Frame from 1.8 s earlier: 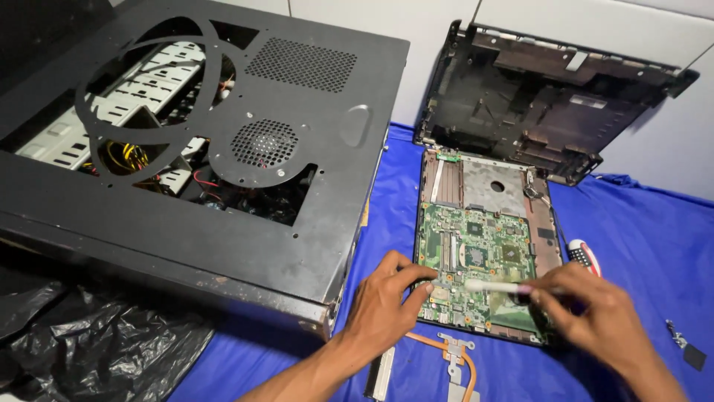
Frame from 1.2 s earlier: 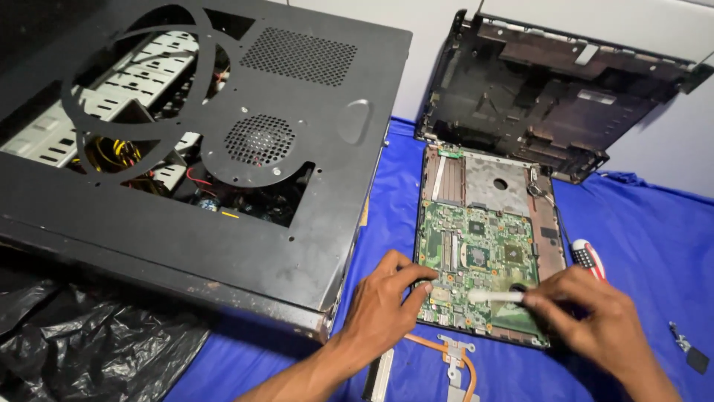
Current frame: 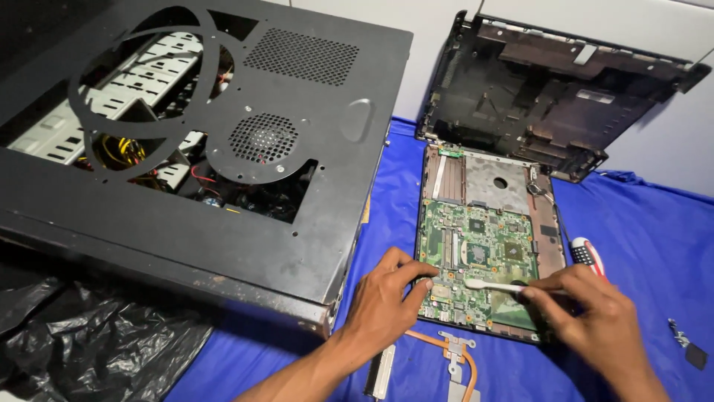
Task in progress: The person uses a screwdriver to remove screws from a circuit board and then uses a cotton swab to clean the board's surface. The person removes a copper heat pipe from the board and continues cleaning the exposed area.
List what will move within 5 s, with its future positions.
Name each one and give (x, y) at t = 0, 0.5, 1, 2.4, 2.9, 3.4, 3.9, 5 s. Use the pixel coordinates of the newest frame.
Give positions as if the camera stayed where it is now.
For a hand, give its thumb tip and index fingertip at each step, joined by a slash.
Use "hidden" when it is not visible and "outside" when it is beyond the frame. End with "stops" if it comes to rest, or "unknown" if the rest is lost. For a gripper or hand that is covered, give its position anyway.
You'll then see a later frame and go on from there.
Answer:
white and pink toothbrush: (513, 288) (516, 292) (504, 303) (521, 296) (516, 299) (513, 300) (513, 302) (523, 289)
right hand: (527, 298)/(532, 294) (526, 301)/(532, 296) (519, 309)/(521, 304) (536, 305)/(536, 302) (531, 308)/(535, 306) (526, 307)/(531, 305) (528, 306)/(532, 302) (540, 302)/(544, 299)

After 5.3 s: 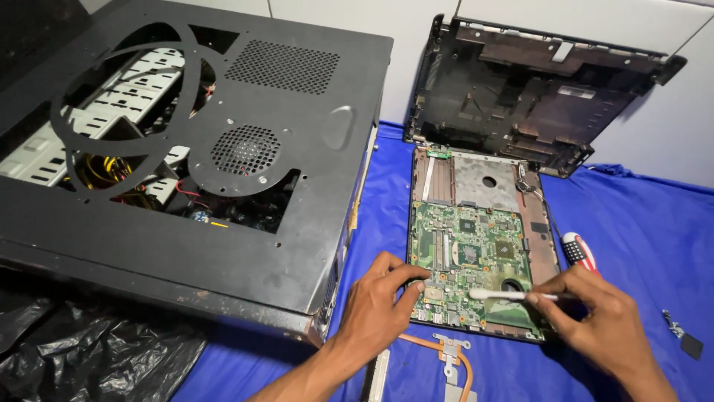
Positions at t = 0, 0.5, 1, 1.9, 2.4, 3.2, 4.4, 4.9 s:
white and pink toothbrush: (517, 295) (524, 288) (520, 297) (488, 285) (511, 284) (558, 245) (561, 249) (541, 264)
left hand: (419, 284)/(426, 274) (420, 284)/(426, 274) (419, 283)/(427, 274) (421, 287)/(430, 276) (420, 285)/(429, 273) (438, 263)/(427, 265) (431, 264)/(425, 236) (433, 263)/(427, 238)
right hand: (533, 299)/(538, 296) (540, 297)/(545, 295) (536, 299)/(540, 297) (488, 331)/(489, 309) (524, 316)/(517, 302) (581, 258)/(572, 249) (595, 274)/(576, 253) (552, 291)/(548, 275)

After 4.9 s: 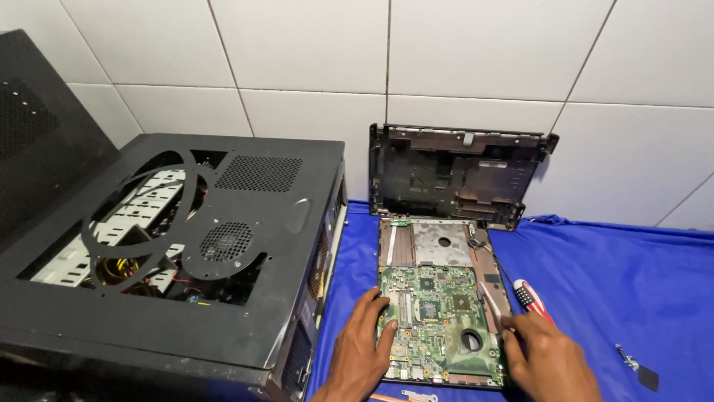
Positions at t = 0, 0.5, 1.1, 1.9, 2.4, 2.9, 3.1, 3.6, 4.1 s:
white and pink toothbrush: (496, 312) (496, 312) (496, 317) (496, 315) (493, 316) (497, 312) (477, 303) (478, 286) (493, 284)
right hand: (509, 337)/(505, 321) (502, 344)/(502, 327) (493, 348)/(498, 329) (490, 349)/(496, 326) (491, 350)/(499, 326) (499, 342)/(501, 321) (511, 324)/(497, 304) (509, 317)/(499, 295) (521, 313)/(508, 294)

